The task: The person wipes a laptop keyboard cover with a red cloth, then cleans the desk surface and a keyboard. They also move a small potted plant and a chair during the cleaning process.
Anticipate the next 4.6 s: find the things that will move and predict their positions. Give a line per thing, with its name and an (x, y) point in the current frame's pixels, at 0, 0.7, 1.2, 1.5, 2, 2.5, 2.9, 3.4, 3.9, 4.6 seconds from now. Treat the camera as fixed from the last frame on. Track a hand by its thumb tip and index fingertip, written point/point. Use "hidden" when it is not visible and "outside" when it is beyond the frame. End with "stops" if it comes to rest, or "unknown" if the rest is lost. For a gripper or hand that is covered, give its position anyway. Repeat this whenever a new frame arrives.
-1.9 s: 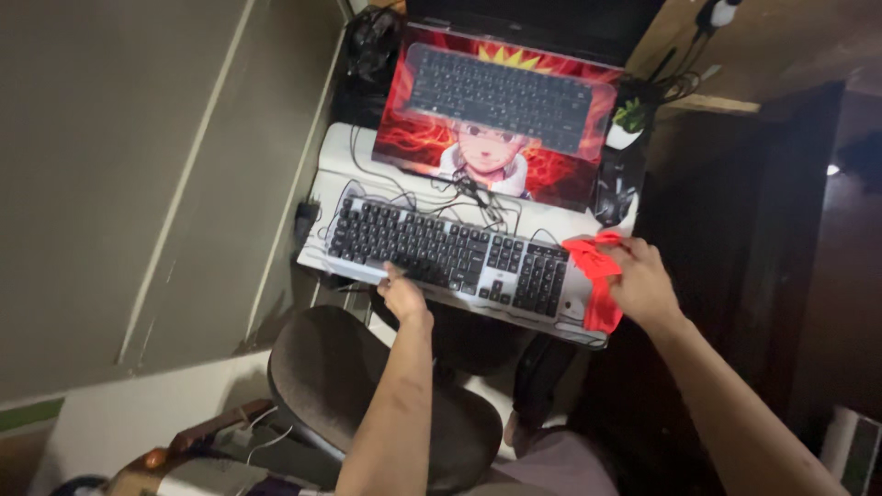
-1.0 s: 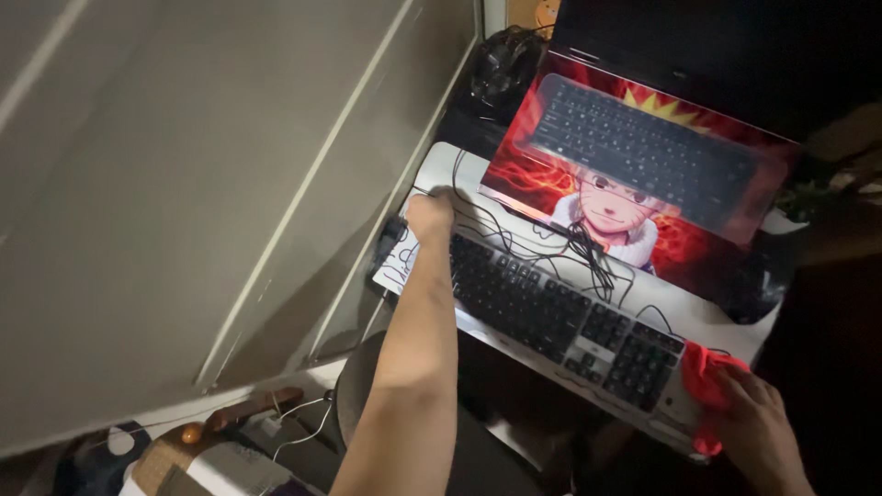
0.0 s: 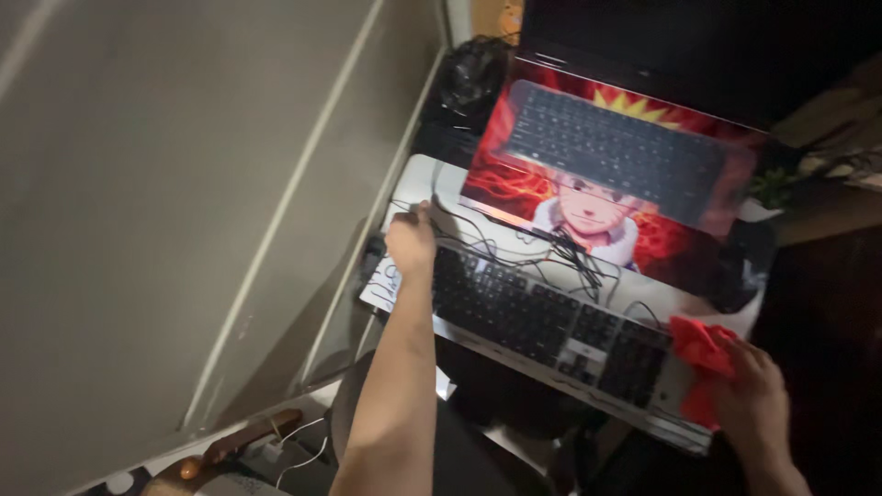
red cloth: (701, 358) (706, 347) (704, 343) (701, 337) (697, 349) (772, 386) (833, 420) (783, 378) (772, 379) (768, 374)
black wired mouse: (737, 280) (737, 280) (737, 280) (737, 280) (737, 280) (734, 281) (726, 274) (709, 376) (707, 375) (686, 372)
left hand: (426, 206)/(414, 217) (421, 135)/(422, 129) (431, 136)/(430, 137) (430, 143)/(428, 136) (569, 317)/(566, 312) (772, 325)/(746, 297) (760, 310)/(736, 267) (726, 410)/(699, 368) (713, 407)/(701, 371) (717, 405)/(692, 368)
right hand: (727, 378)/(723, 336) (727, 357)/(733, 333) (722, 362)/(727, 333) (717, 358)/(721, 326) (700, 391)/(701, 347) (791, 397)/(792, 367) (879, 447)/(867, 409) (797, 413)/(793, 369) (785, 420)/(772, 377) (757, 407)/(745, 379)

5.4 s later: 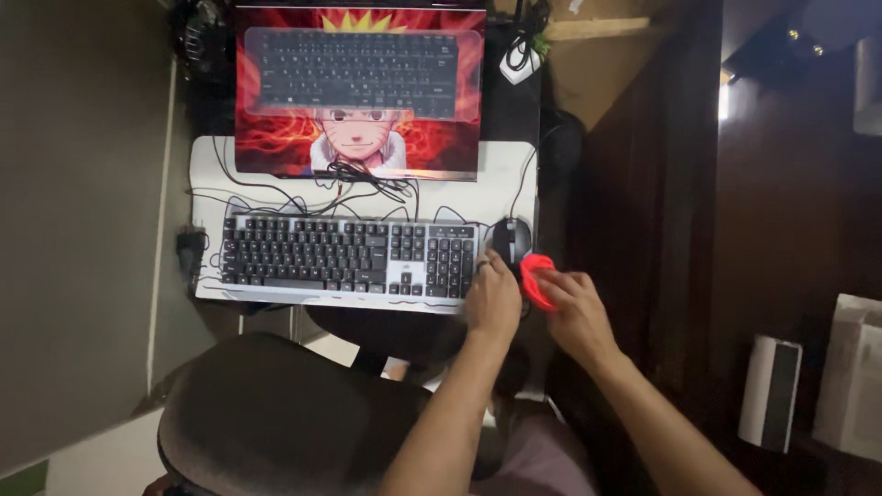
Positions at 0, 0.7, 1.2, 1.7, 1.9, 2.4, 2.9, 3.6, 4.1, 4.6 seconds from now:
red cloth: (537, 278) (575, 203) (543, 99) (558, 93) (557, 87) (566, 52) (564, 79) (580, 117) (586, 239) (555, 287)
small plant in white pot: (521, 59) (521, 59) (530, 37) (521, 78) (516, 78) (522, 74) (509, 64) (478, 17) stops
left hand: (499, 272)/(484, 251) (515, 180)/(495, 161) (516, 46)/outside (530, 88)/(498, 66) (527, 84)/(496, 70) (532, 89)/(501, 77) (523, 75)/(488, 73) (531, 134)/(521, 149) (544, 189)/(521, 228) (405, 301)/(401, 304)
right hand: (554, 300)/(538, 270) (595, 178)/(585, 173) (534, 71)/(541, 66) (550, 46)/(562, 49) (549, 37)/(564, 40) outside/(564, 6) (559, 32)/(567, 37) (615, 79)/(612, 83) (613, 188)/(601, 185) (574, 224)/(568, 213)

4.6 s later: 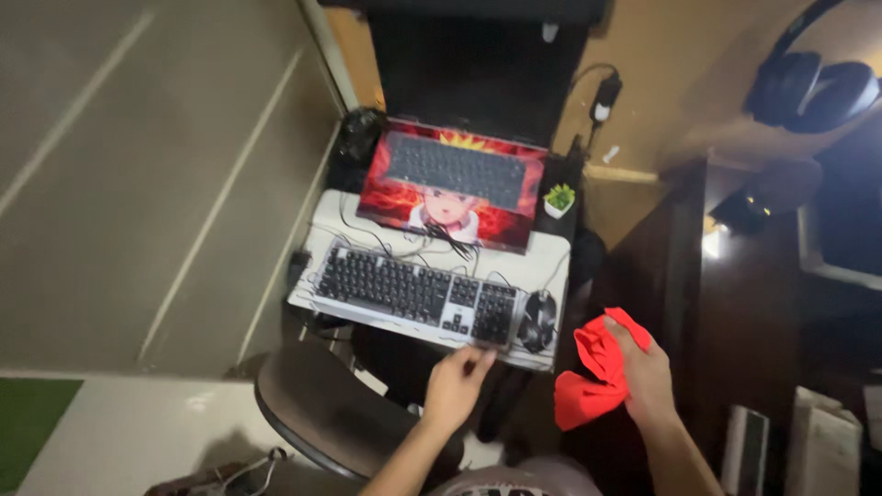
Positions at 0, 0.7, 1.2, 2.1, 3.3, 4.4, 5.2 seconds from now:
red cloth: (598, 369) (553, 364) (521, 290) (526, 269) (510, 272) (484, 331) (508, 355)
left hand: (492, 351)/(483, 358) (429, 329)/(429, 360) outside/(399, 16) outside outside (343, 309)/(351, 337) (345, 316)/(342, 332)
right hand: (615, 322)/(610, 317) (569, 313)/(562, 312) (542, 252)/(537, 252) (544, 238)/(538, 239) (524, 240)/(521, 244) (495, 289)/(493, 287) (518, 311)/(514, 313)

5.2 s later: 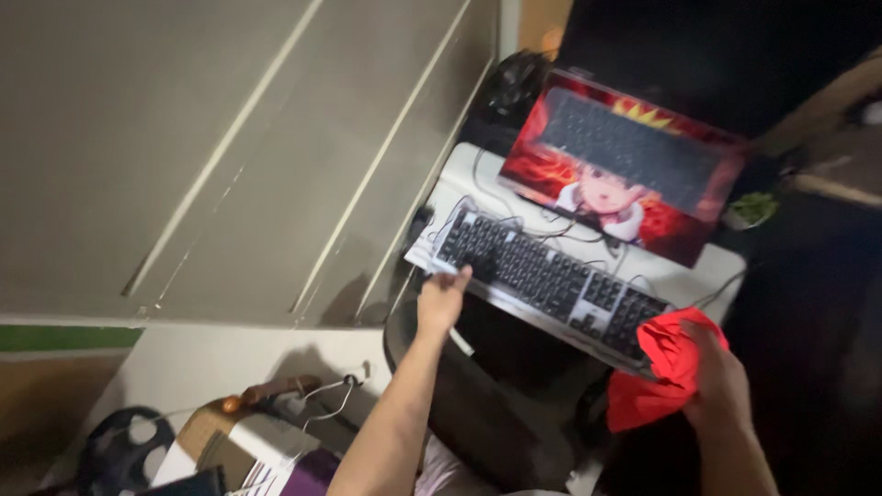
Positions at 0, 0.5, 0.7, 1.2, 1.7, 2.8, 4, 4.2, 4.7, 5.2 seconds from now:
red cloth: (661, 369) (663, 383) (681, 387) (827, 479) outside outside outside outside outside outside
gray office chair: (482, 393) (482, 393) (482, 393) (482, 393) (482, 393) (475, 487) outside outside (435, 385) (435, 385)
left hand: (468, 271)/(457, 284) (524, 303)/(517, 314) (585, 354)/(573, 358) (755, 452)/(767, 455) outside/(835, 494) outside outside outside outside (646, 423)/(598, 410)
right hand: (692, 325)/(680, 322) (697, 345)/(688, 345) (734, 354)/(714, 352) (874, 489)/(855, 461) outside outside outside outside outside outside/(875, 483)

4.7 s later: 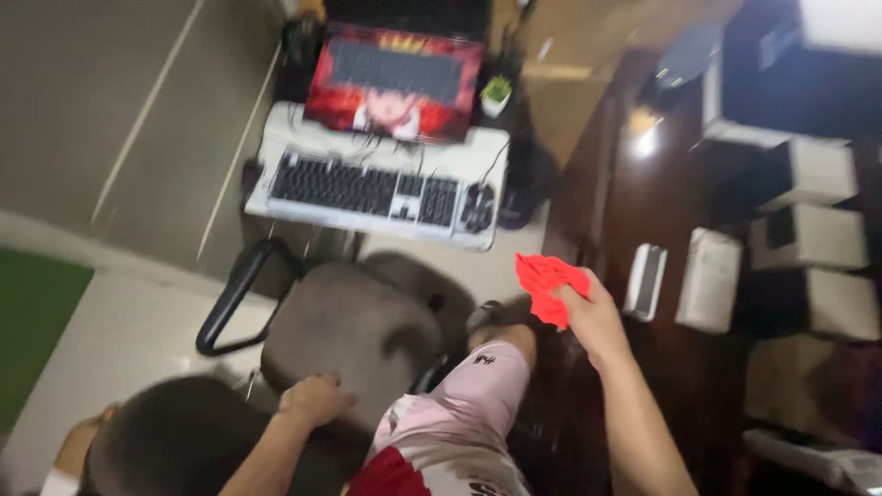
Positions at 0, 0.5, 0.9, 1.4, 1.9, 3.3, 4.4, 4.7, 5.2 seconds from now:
red cloth: (549, 287) (562, 204) (545, 161) (551, 179) (544, 180) (545, 173) (543, 179) (576, 181) (734, 135)
left hand: (354, 399)/(334, 388) (430, 196)/(414, 215) (389, 139)/(388, 166) (277, 128)/(280, 147) (299, 131)/(292, 116) (302, 234)/(313, 228) (316, 223)/(322, 226) (446, 157)/(446, 161) (601, 108)/(597, 110)
right hand: (555, 287)/(553, 280) (571, 188)/(570, 178) (545, 124)/(538, 122) (540, 143)/(540, 146) (521, 132)/(515, 138) (520, 139)/(520, 140) (532, 137)/(527, 141) (572, 123)/(573, 118) (668, 88)/(679, 55)

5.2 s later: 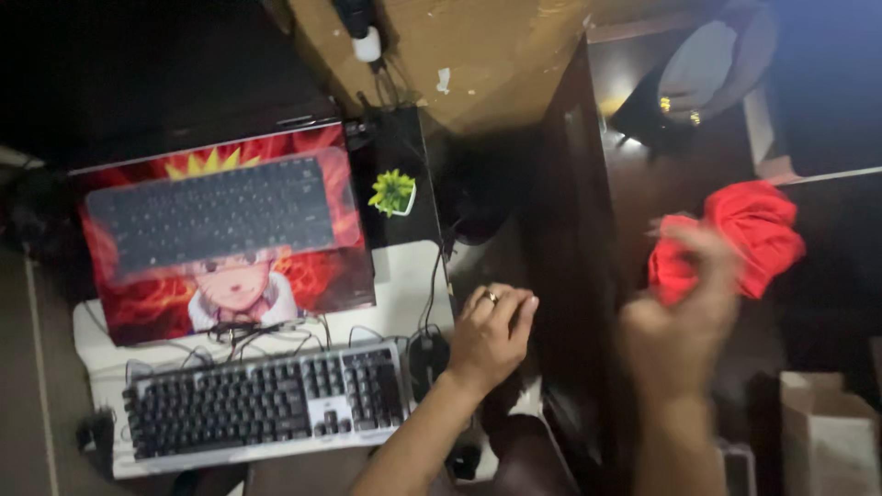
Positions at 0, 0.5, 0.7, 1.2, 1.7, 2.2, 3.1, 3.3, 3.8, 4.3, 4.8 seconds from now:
red cloth: (737, 237) (704, 253) stops
thin wooden stick: hidden hidden hidden hidden hidden hidden (484, 108) (480, 112) (475, 116) (476, 112) (462, 96)
left hand: (532, 305)/(525, 301) (544, 236)/(532, 213) (527, 216)/(522, 210) (515, 207)/(508, 216) (507, 218)/(497, 223) (518, 224)/(505, 224) (502, 271)/(501, 266) (479, 241)/(479, 240) (479, 217)/(479, 216) (444, 253)/(446, 246) (445, 255)/(445, 241)
right hand: (646, 288)/(658, 237) (499, 225)/(499, 205) (497, 187)/(497, 170) (482, 136)/(479, 122) (490, 127)/(489, 116) (498, 126)/(497, 115) (492, 119)/(515, 100) (501, 114)/(523, 105) (505, 124)/(530, 121) (506, 118)/(531, 118) (499, 91)/(509, 88)

